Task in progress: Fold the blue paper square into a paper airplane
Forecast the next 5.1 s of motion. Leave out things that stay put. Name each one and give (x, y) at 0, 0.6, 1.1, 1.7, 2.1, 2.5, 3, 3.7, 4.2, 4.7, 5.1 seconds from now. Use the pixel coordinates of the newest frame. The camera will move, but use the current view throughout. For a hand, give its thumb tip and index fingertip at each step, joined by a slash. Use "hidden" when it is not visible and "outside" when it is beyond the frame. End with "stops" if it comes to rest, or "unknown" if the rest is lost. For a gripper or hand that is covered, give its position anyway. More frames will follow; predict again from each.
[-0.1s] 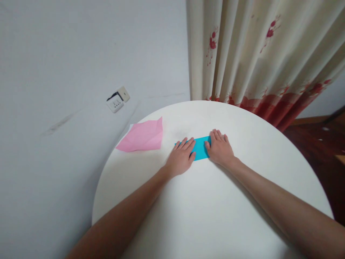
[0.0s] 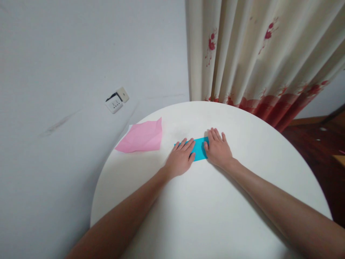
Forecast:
left hand: (195, 154)/(196, 143) (194, 153)/(189, 140) (192, 153)/(181, 141) (194, 154)/(193, 142) (196, 156)/(196, 143) (195, 154)/(196, 143) (196, 155)/(195, 141) (194, 154)/(191, 141) (195, 154)/(191, 141) (195, 155)/(194, 142) (195, 155)/(196, 143)
right hand: (205, 143)/(209, 132) (196, 150)/(196, 138) (196, 150)/(196, 139) (196, 151)/(192, 140) (210, 140)/(218, 131) (197, 149)/(195, 139) (196, 150)/(194, 139) (195, 149)/(193, 140) (204, 141)/(212, 134) (196, 149)/(195, 139) (196, 150)/(194, 139)

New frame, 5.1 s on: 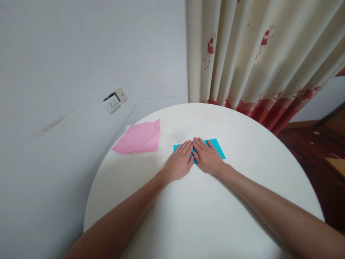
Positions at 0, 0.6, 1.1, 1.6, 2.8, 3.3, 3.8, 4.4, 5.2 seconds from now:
left hand: (193, 157)/(194, 145) (192, 157)/(190, 144) (193, 157)/(192, 144) (193, 157)/(191, 144) (192, 156)/(192, 144) (189, 153)/(179, 143) (191, 157)/(189, 145) (195, 160)/(191, 145) (186, 153)/(181, 141)
right hand: (193, 152)/(192, 142) (194, 152)/(193, 141) (193, 152)/(192, 141) (193, 152)/(192, 141) (194, 153)/(191, 143) (194, 153)/(192, 142) (194, 153)/(192, 142) (208, 144)/(208, 136) (193, 161)/(193, 144)

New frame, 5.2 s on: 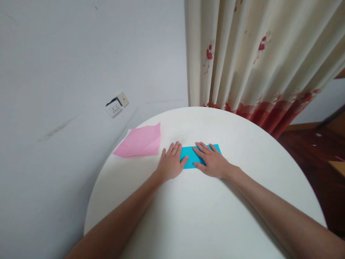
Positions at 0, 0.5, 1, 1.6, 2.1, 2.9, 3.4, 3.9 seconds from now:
blue paper square: (195, 157) (194, 157) (197, 156) (201, 162) (200, 166) (193, 166) (192, 169) (202, 168)
left hand: (186, 156)/(181, 145) (182, 156)/(174, 144) (190, 159)/(189, 148) (196, 170)/(198, 153) (187, 154)/(185, 140) (179, 144)/(179, 136) (191, 152)/(192, 142) (197, 170)/(209, 168)
right hand: (194, 164)/(193, 148) (190, 168)/(192, 147) (194, 158)/(193, 146) (201, 164)/(199, 154) (203, 163)/(203, 160) (204, 158)/(200, 159) (200, 147)/(201, 152) (215, 136)/(214, 142)

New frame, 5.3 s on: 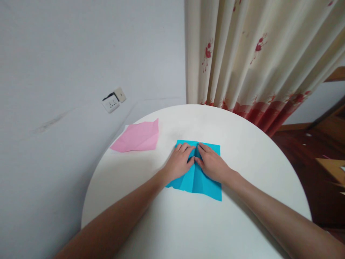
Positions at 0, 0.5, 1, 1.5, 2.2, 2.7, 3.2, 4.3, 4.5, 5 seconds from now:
right hand: (195, 158)/(196, 149) (195, 156)/(192, 144) (194, 156)/(191, 145) (203, 147)/(202, 139) (211, 139)/(213, 135) (208, 142)/(208, 129) (198, 160)/(192, 155) (208, 146)/(207, 136) (198, 156)/(195, 145) (192, 160)/(191, 147)

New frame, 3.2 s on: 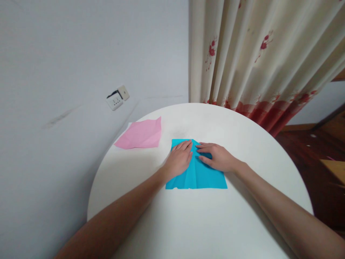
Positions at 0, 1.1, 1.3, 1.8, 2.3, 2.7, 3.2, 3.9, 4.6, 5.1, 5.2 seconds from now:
left hand: (192, 152)/(193, 143) (197, 155)/(200, 145) (195, 154)/(199, 145) (192, 152)/(194, 143) (194, 153)/(196, 142) (197, 155)/(198, 144) (194, 152)/(193, 141) (195, 155)/(194, 143) (196, 156)/(196, 144) (196, 157)/(200, 148) (196, 157)/(200, 148)
right hand: (200, 158)/(195, 153) (211, 144)/(209, 134) (200, 154)/(197, 143) (194, 158)/(193, 145) (207, 149)/(208, 139) (219, 139)/(219, 131) (197, 154)/(195, 143) (197, 155)/(196, 143) (212, 140)/(213, 134) (209, 151)/(212, 139) (214, 153)/(216, 139)

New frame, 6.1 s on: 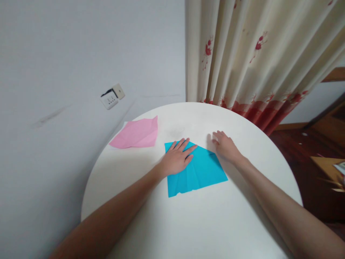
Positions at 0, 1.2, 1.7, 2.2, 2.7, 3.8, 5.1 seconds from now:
right hand: (214, 140)/(211, 134) (193, 157)/(188, 146) (192, 157)/(189, 146) unknown

